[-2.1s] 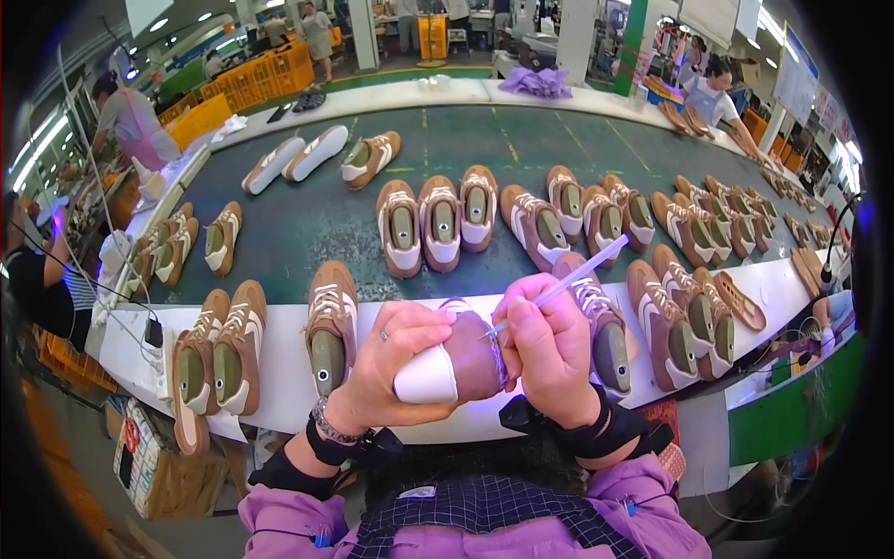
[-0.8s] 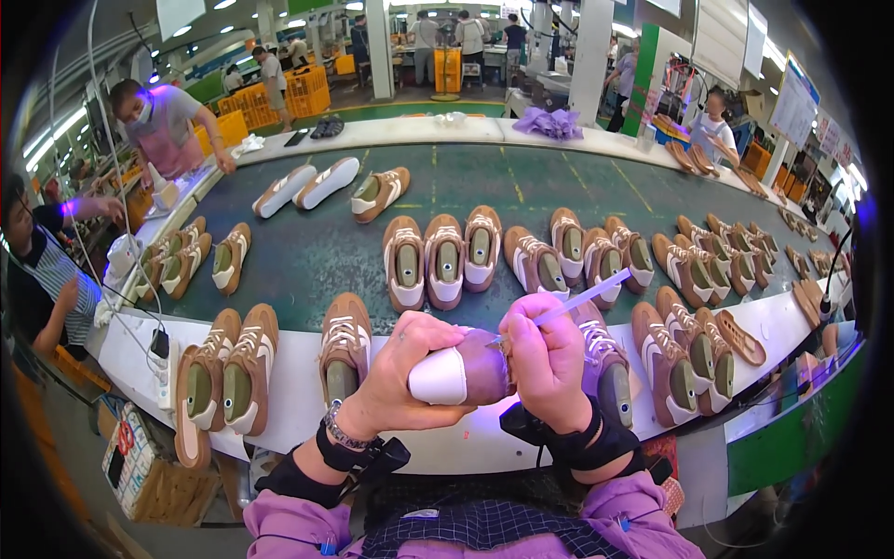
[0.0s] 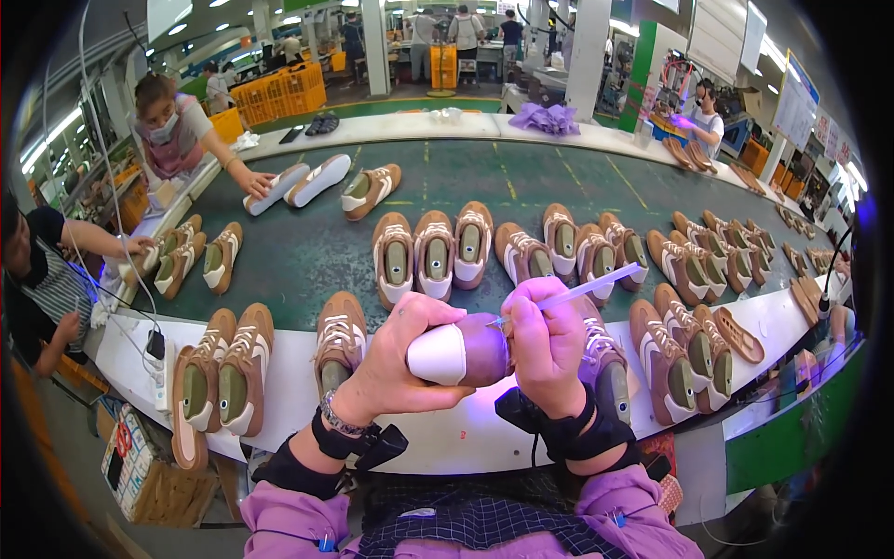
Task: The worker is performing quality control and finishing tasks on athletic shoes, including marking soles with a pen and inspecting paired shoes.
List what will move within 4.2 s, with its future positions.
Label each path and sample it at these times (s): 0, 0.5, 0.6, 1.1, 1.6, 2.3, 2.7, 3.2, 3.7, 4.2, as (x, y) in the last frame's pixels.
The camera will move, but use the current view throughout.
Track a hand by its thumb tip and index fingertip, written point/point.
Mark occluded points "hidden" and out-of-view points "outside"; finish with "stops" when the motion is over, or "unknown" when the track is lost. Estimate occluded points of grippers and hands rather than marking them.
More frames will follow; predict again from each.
thin translucent marking pen: (566, 295) (580, 314) (582, 317) (587, 326) (598, 323) (615, 310) (612, 318) hidden hidden hidden
brown and white sneaker: (460, 351) (470, 347) (472, 346) (472, 339) (477, 335) (505, 335) (511, 334) (522, 405) (447, 359) (468, 350)
brown and white sneaker: (339, 345) (339, 345) (339, 345) (339, 345) (339, 345) (339, 345) (339, 345) (339, 345) (391, 360) (411, 346)
right hand: (514, 308)/(509, 308) (529, 316)/(524, 316) (530, 317)/(525, 317) (534, 326)/(532, 325) (555, 333)/(547, 331) (575, 311)/(566, 314) (575, 319)/(570, 321) (573, 374)/(518, 386) (461, 356)/(438, 361) (488, 342)/(454, 344)

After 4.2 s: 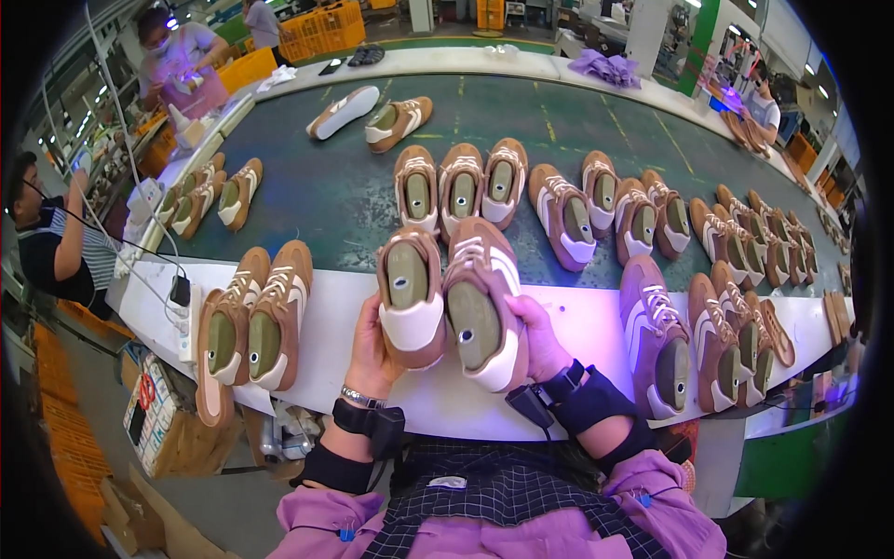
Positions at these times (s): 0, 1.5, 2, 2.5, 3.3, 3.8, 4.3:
brown and white sneaker: (485, 305) (588, 270) (589, 276) (502, 138) (458, 95) stops
brown and white sneaker: (412, 296) (443, 273) (428, 287) (310, 181) stops
brown and white sneaker: (416, 189) (416, 189) (416, 189) (416, 189) (428, 189) (425, 211) (395, 317)
brown and white sneaker: (461, 186) (461, 186) (461, 186) (461, 186) (461, 186) (450, 178) (462, 226)
left hand: (383, 293)/(411, 280) (427, 285)/(430, 262) (420, 303)/(423, 274) (298, 186)/(317, 178) (411, 210)/(399, 197) (380, 224)/(382, 224) (377, 363)/(357, 326)
right hand: (509, 298)/(471, 296) (616, 270)/(602, 256) (605, 289)/(590, 265) (544, 124)/(509, 116) (557, 250)/(549, 250) (427, 215)/(451, 201) (486, 220)/(482, 221)

